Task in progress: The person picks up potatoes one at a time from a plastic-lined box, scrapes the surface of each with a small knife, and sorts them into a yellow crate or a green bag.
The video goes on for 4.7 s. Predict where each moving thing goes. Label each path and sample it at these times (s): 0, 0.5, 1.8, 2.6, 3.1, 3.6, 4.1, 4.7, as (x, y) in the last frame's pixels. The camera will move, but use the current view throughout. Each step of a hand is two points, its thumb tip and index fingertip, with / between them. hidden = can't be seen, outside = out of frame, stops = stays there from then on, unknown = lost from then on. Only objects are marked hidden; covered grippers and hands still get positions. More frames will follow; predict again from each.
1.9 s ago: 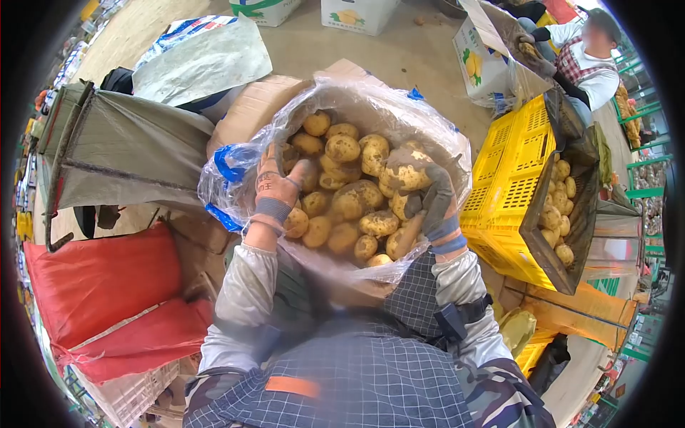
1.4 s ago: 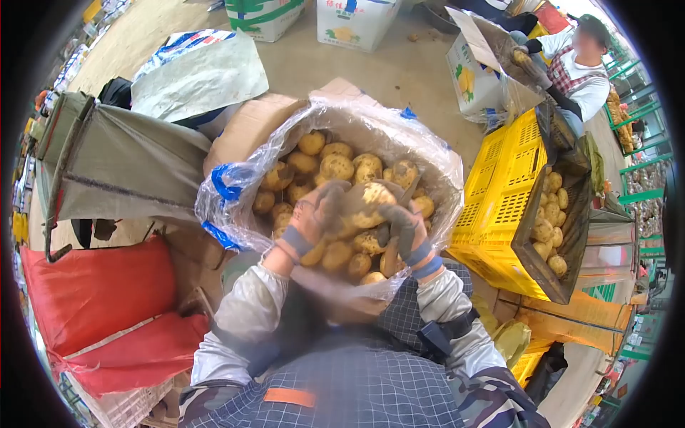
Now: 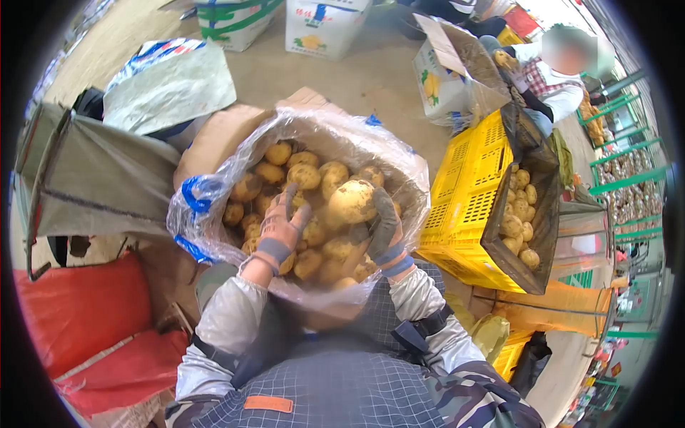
small knife with wooden handle: (359, 253) (522, 307) (507, 311) (425, 258) (401, 265) (372, 272) (375, 267) (390, 254)
round potato with dark dirt patches: (353, 202) (550, 263) hidden hidden hidden hidden hidden hidden
large knobbly potato: hidden hidden hidden (335, 228) (321, 222) (318, 224) (406, 172) (437, 172)
left hand: (303, 206)/(300, 190) (312, 220)/(308, 204) (330, 208)/(316, 204) (325, 228)/(335, 213) (316, 254)/(309, 204) (283, 236)/(278, 203) (265, 203)/(301, 196) (299, 219)/(322, 214)
right hand: (381, 190)/(359, 186) (562, 275)/(549, 266) (522, 295)/(519, 285) (417, 270)/(429, 247) (345, 247)/(352, 231) (362, 190)/(338, 206) (438, 180)/(388, 175) (457, 182)/(419, 174)

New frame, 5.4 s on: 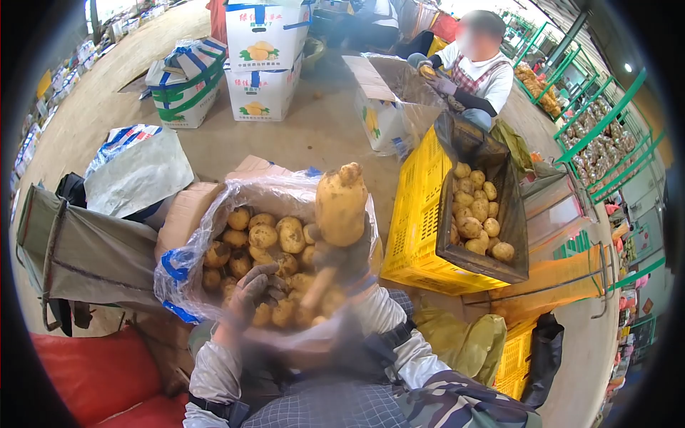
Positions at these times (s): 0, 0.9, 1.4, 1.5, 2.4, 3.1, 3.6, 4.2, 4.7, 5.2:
small knife with wooden handle: (320, 285) (322, 284) (322, 285) (325, 286) hidden hidden (300, 318) (442, 373) (510, 385) (480, 367)
large knobbly potato: (341, 205) (348, 206) (348, 206) (348, 205) (313, 227) (270, 272) (259, 278) (288, 243) (531, 346) (470, 365)
green plastic bag: (466, 342) (466, 342) (466, 342) (466, 342) (466, 342) (466, 342) (466, 342) (466, 342) (466, 342) (473, 354)
left hand: (260, 277)/(275, 269) (276, 286)/(286, 277) (283, 293)/(290, 282) (281, 295)/(288, 283) (271, 282)/(269, 266) (232, 271)/(231, 266) (224, 270)/(226, 268) (214, 257)/(223, 250) (261, 249)/(263, 244) (470, 337)/(459, 317)
right hand: (364, 210)/(324, 211) (364, 209)/(328, 212) (372, 206)/(326, 212) (381, 205)/(327, 213) (348, 218)/(309, 225) (288, 252)/(279, 248) (282, 257)/(268, 267) (331, 230)/(303, 247) (545, 354)/(535, 350) (474, 363)/(481, 360)

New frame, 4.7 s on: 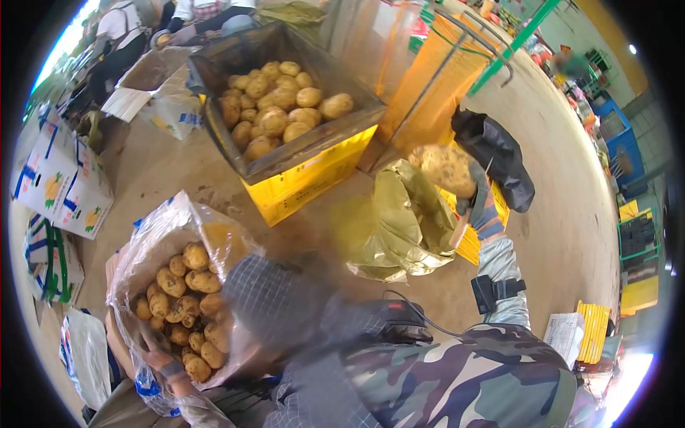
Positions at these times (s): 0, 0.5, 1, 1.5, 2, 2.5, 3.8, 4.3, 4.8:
small knife with wooden handle: (461, 227) (422, 223) (391, 202) (351, 230) (281, 277) (177, 324) (239, 185) (175, 318) (218, 204)
large knobbly potato: (445, 170) (409, 231) hidden hidden hidden hidden hidden hidden hidden
green plastic bag: (398, 223) (405, 217) (409, 202) (379, 215) (354, 217) stops
small oval yellow potato: hidden hidden hidden hidden hidden (164, 359) (218, 130) hidden hidden
smooth yellow potato: hidden hidden hidden hidden hidden hidden (200, 349) (186, 347) (186, 143)
left hand: (148, 328)/(148, 322) (379, 209)/(352, 200) (361, 197)/(364, 188) (345, 198)/(317, 174) (165, 334)/(154, 330) (155, 358)/(162, 344) (207, 354)/(192, 339) (184, 357)/(179, 343) (199, 337)/(191, 328)
right hand: (471, 166)/(457, 169) (408, 228)/(419, 213) (380, 220)/(388, 198) (404, 222)/(402, 216) (264, 281)/(263, 277) (170, 337)/(167, 327) (223, 141)/(208, 152) (185, 342)/(171, 321) (206, 153)/(186, 164)

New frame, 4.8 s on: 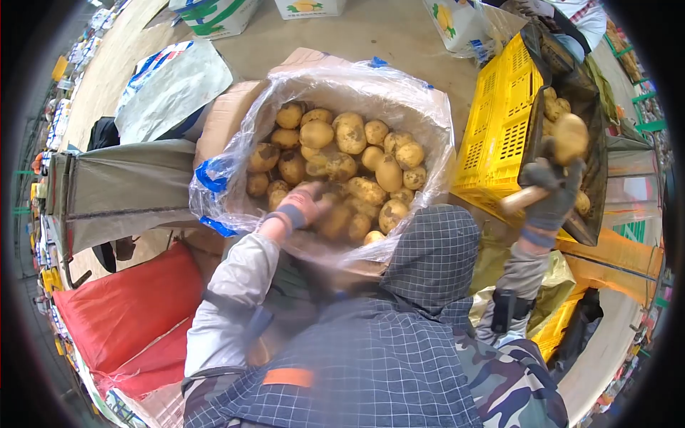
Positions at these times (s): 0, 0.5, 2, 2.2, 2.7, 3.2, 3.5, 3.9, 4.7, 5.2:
small knife with wooden handle: (532, 194) (429, 219) (365, 168) (374, 186) (369, 177) (364, 165) (356, 165) (343, 172) (343, 177) (339, 180)
plump potato with brown smudges: (335, 221) (340, 222) (326, 176) (326, 172) (322, 169) (308, 160) (309, 158) (304, 156) (315, 173) (322, 177)
left hand: (326, 203)/(322, 185) (339, 240)/(340, 205) (315, 185)/(322, 154) (318, 186)/(327, 151) (302, 167)/(309, 144) (303, 184)/(309, 134) (296, 168)/(307, 134) (290, 158)/(300, 140) (334, 195)/(321, 149) (335, 197)/(326, 151)
right hand: (568, 163)/(553, 144) (433, 166)/(417, 152) (350, 193)/(351, 165) (349, 196)/(339, 165) (336, 199)/(337, 152) (353, 188)/(361, 152) (352, 191)/(358, 160) (347, 199)/(349, 168) (349, 196)/(351, 162) (350, 196)/(350, 163)

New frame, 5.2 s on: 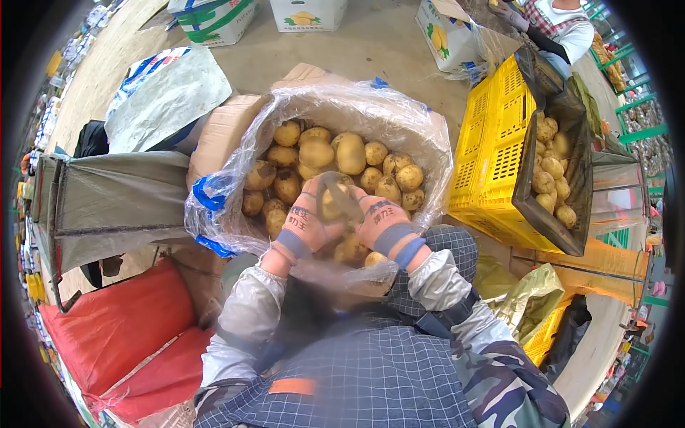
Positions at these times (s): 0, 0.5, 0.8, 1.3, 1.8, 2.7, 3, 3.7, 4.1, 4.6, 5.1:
small knife with wooden handle: (346, 202) (353, 192) (346, 200) (397, 217) (508, 223) (342, 194) (357, 173) (338, 187) (342, 176) (343, 182) (345, 176)
plump potato with brown smudges: (335, 201) (337, 199) (336, 200) (370, 194) (574, 187) hidden hidden hidden hidden hidden hidden
round yellow potato with dirt specks: (316, 154) (316, 154) (316, 154) (316, 154) (325, 153) (315, 196) (323, 197) (313, 195) stops
left hand: (344, 220)/(336, 174) (346, 217)/(333, 170) (345, 219)/(333, 173) (344, 212)/(334, 164) (336, 165)/(322, 137) (326, 212)/(321, 177) (312, 183)/(331, 180) (309, 189)/(315, 180) (294, 170)/(321, 177) (297, 171)/(313, 172) (296, 171)/(313, 178)
right hand: (358, 219)/(356, 186) (357, 215)/(361, 183) (354, 219)/(356, 186) (381, 195)/(375, 179) (539, 185)/(523, 172) (351, 212)/(340, 180) (344, 200)/(343, 179) (342, 203)/(338, 175) (343, 198)/(344, 174) (352, 199)/(352, 174) (350, 196)/(355, 171)

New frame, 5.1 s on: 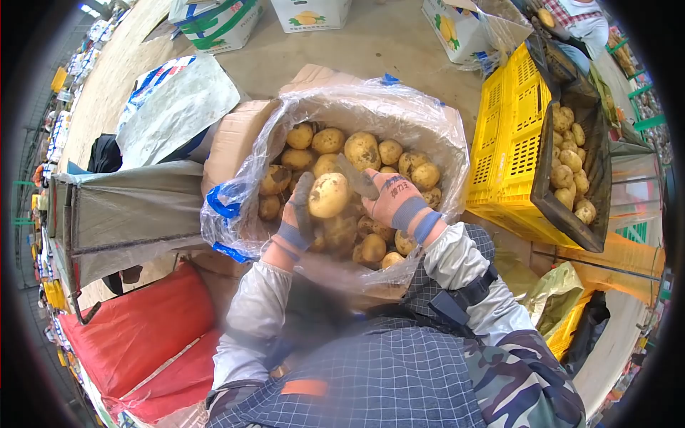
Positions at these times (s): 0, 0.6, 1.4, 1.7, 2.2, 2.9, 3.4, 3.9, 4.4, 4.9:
small knife with wooden handle: (359, 180) (357, 183) (356, 190) (354, 196) (356, 205) (365, 179) (369, 199) (367, 211) (550, 212) (487, 202)
round yellow potato with dirt specks: (329, 196) (318, 193) (321, 187) (320, 187) (322, 192) (322, 187) (328, 184) (332, 192) (579, 177) (601, 175)
left hand: (308, 177)/(326, 182) (303, 173)/(332, 187) (339, 203)/(320, 164) (332, 202)/(315, 166) (333, 207)/(322, 171) (339, 202)/(325, 170) (302, 174)/(315, 170) (314, 181)/(322, 170) (334, 162)/(320, 142) (335, 140)/(320, 125)
right hand: (364, 200)/(369, 173) (355, 203)/(357, 174) (368, 204)/(369, 182) (370, 209)/(368, 193) (379, 213)/(361, 194) (366, 204)/(367, 173) (347, 188)/(342, 185) (358, 190)/(344, 196) (587, 191)/(561, 163) (504, 155)/(479, 142)

